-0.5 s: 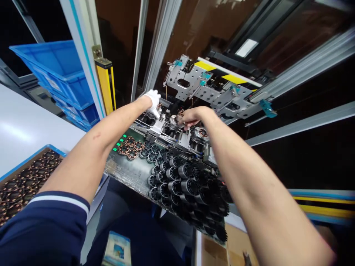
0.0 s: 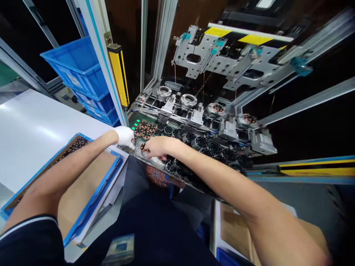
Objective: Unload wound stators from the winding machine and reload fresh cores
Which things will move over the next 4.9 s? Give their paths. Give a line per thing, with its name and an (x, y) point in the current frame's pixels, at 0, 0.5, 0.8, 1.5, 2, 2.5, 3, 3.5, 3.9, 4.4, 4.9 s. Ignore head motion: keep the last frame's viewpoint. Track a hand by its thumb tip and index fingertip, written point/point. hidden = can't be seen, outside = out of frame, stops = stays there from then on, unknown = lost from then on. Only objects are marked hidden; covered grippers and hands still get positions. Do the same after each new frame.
copper-wound stator: (145, 149) (141, 142) stops
copper-wound stator: (217, 109) (217, 109) (217, 109) (217, 109) (217, 109) (217, 109) (229, 106) (228, 104) (222, 106) (235, 90) (133, 146)
copper-wound stator: (248, 119) (248, 119) (248, 119) (248, 119) (248, 119) (251, 117) (250, 118) (251, 117) (252, 116) (253, 116) (270, 110)
left hand: (133, 147)/(128, 143) (148, 137)/(148, 131) (157, 139)/(158, 134) (157, 149)/(154, 145) (155, 138)/(157, 136) (208, 113)/(213, 104) (229, 110)/(229, 109) (232, 106)/(229, 105) (220, 116)/(218, 106) (233, 108)/(226, 90) (132, 156)/(126, 154)
right hand: (149, 158)/(151, 158) (161, 140)/(161, 139) (164, 136)/(163, 136) (165, 134)/(167, 130) (166, 136)/(165, 133) (255, 120)/(259, 110) (261, 127)/(262, 122) (265, 127)/(266, 122) (264, 126)/(263, 126) (245, 130)/(249, 129) (259, 117)/(261, 120)

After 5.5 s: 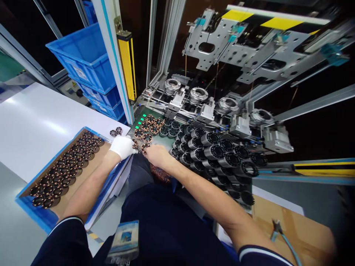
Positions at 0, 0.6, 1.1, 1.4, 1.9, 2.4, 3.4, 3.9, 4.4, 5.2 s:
unwound black and silver core: hidden hidden (169, 127) (183, 105) (179, 93) (199, 92) (211, 97) (207, 97) (192, 90) (176, 75)
unwound black and silver core: hidden hidden (182, 125) (228, 102) (219, 103) (228, 102) (243, 103) (236, 101) (233, 96) (207, 86)
left hand: (136, 150)/(131, 146) (154, 138)/(156, 132) (175, 134)/(169, 134) (186, 112)/(184, 100) (183, 100)/(180, 88) (205, 97)/(201, 80) (222, 107)/(213, 86) (213, 107)/(206, 86) (196, 101)/(199, 82) (175, 84)/(178, 72)
right hand: (144, 153)/(146, 155) (170, 135)/(170, 135) (184, 124)/(183, 124) (216, 107)/(224, 99) (210, 108)/(215, 100) (229, 97)/(221, 94) (240, 111)/(236, 99) (232, 107)/(232, 96) (225, 104)/(233, 91) (204, 92)/(206, 82)

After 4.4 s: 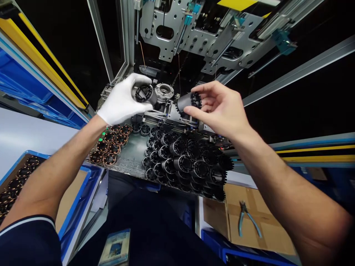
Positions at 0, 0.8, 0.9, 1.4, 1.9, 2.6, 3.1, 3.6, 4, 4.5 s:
unwound black and silver core: (145, 95) (133, 71) (132, 73) (134, 73) (135, 73) hidden hidden (132, 79) stops
unwound black and silver core: (189, 103) (169, 83) (169, 84) (168, 84) (167, 81) (167, 83) (165, 85) (164, 88) stops
unwound black and silver core: (136, 128) (136, 128) (136, 128) (136, 128) (136, 128) (136, 128) (136, 128) (137, 129) (138, 129) (168, 97)
unwound black and silver core: (145, 130) (145, 130) (145, 130) (145, 130) (145, 130) (145, 130) (145, 130) (144, 130) (144, 129) (241, 101)
left hand: (153, 108)/(152, 83) (133, 82)/(135, 67) (133, 86)/(137, 71) (132, 85)/(139, 71) (130, 85)/(139, 74) (135, 98)/(140, 77) (129, 91)/(139, 75) (144, 131)/(140, 125) (138, 134)/(137, 132) (172, 116)/(175, 79)
right hand: (182, 113)/(190, 94) (166, 90)/(167, 78) (166, 93)/(166, 80) (166, 92)/(165, 81) (166, 90)/(165, 82) (166, 89)/(164, 79) (158, 106)/(162, 85) (135, 134)/(139, 130) (145, 131)/(144, 129) (226, 110)/(239, 93)

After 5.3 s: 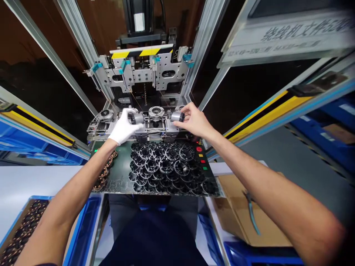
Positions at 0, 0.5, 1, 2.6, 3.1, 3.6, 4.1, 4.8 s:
unwound black and silver core: (136, 118) (135, 111) (142, 123) (154, 105) (156, 104) (157, 105) (156, 104) (156, 110)
unwound black and silver core: (177, 117) (175, 113) (171, 122) (187, 101) (186, 102) (185, 103) (184, 105) hidden
left hand: (141, 125)/(136, 113) (142, 119)/(137, 106) (148, 131)/(142, 114) (159, 120)/(157, 94) (156, 113)/(157, 100) (156, 112)/(159, 102) (157, 111)/(159, 101) (110, 111)/(110, 98)
right hand: (172, 124)/(178, 112) (169, 122)/(171, 109) (163, 131)/(169, 114) (180, 115)/(186, 92) (180, 110)/(183, 99) (181, 108)/(183, 100) (183, 108)/(183, 100) (180, 122)/(181, 103)

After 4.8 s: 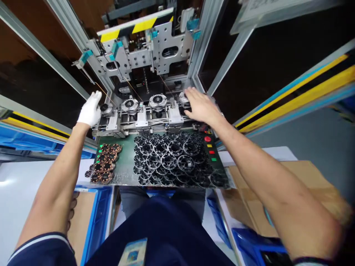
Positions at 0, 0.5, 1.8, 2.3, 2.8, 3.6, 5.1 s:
copper-wound stator: (95, 177) (95, 177) (87, 181) (107, 220) (138, 219) hidden (151, 223)
left hand: (107, 107)/(106, 93) (104, 120)/(102, 106) (91, 180)/(92, 169) (116, 227)/(115, 210) (147, 236)/(148, 214) unknown
right hand: (185, 111)/(185, 88) (188, 114)/(186, 91) (219, 168)/(212, 157) (223, 173)/(214, 166) (154, 230)/(144, 231) (160, 234)/(160, 238) (148, 216)/(150, 216)

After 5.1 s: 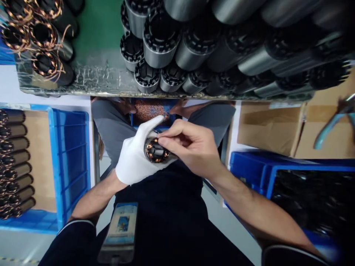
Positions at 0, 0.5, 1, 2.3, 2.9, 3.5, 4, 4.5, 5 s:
copper-wound stator: (158, 149) (154, 157) (157, 163) (151, 160) (177, 164) (178, 171) (178, 168) (178, 158) (176, 173)
left hand: (172, 155)/(161, 117) (171, 157)/(162, 138) (176, 163)/(165, 144) (163, 147)/(161, 160) (180, 171)/(188, 160) (192, 178)/(185, 177) (185, 174)/(194, 161) (185, 165)/(180, 161) (184, 169)/(186, 160)
right hand: (156, 138)/(157, 139) (166, 141)/(168, 142) (168, 148)/(174, 144) (170, 162)/(182, 169) (202, 165)/(211, 172) (194, 175)/(207, 188) (216, 188)/(223, 151) (200, 155)/(217, 167) (183, 171)/(211, 183)

